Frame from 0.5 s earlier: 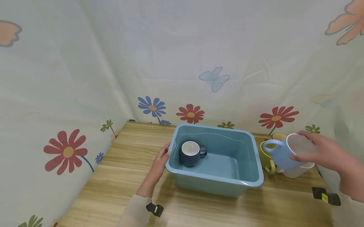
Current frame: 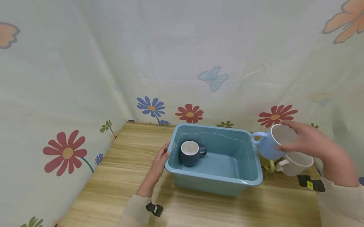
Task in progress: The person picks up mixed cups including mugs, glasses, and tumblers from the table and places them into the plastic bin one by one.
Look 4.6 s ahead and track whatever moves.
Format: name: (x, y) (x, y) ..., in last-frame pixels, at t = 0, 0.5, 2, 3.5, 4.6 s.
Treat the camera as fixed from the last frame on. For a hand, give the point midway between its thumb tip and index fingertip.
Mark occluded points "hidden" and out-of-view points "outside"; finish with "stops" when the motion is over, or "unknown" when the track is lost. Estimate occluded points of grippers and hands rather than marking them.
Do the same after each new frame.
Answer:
light blue mug: (274, 143) (260, 138) (233, 141) (222, 149) (219, 155)
right hand: (272, 135) (256, 130) (227, 134) (215, 143) (212, 149)

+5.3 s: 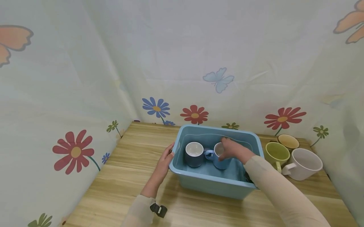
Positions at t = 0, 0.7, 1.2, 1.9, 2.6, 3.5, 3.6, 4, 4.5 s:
right hand: (215, 151) (215, 151) (215, 150) (221, 153) (219, 155) (223, 154) (223, 154) (223, 150) (223, 147)

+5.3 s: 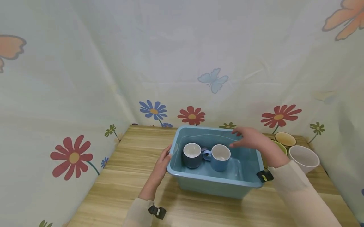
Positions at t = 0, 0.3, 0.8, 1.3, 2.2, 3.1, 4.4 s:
right hand: (225, 139) (231, 140) (242, 139) (253, 141) (273, 139) (289, 145) (294, 150)

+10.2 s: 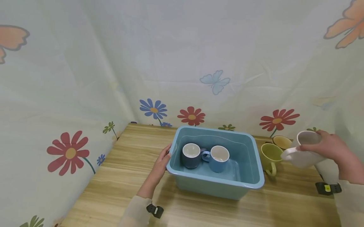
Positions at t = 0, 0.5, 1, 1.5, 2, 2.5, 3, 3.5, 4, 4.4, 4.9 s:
large white mug: (306, 150) (304, 146) (296, 141) (284, 138) (267, 137) (251, 137) (239, 136) (226, 140) (214, 147) (210, 148) (205, 154)
right hand: (303, 138) (300, 134) (292, 131) (278, 129) (260, 126) (245, 129) (233, 128) (220, 132) (209, 139) (203, 141) (197, 147)

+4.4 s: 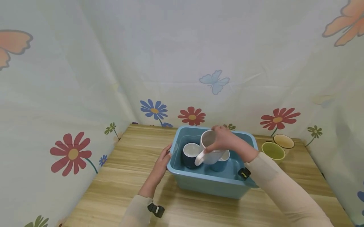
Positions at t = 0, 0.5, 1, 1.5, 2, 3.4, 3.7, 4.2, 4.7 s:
large white mug: (210, 148) (205, 154) (204, 158) (203, 161) (203, 163) (201, 165) (200, 165) stops
right hand: (203, 140) (197, 146) (195, 150) (194, 154) (192, 156) (190, 161) (190, 162) (197, 162) (197, 164)

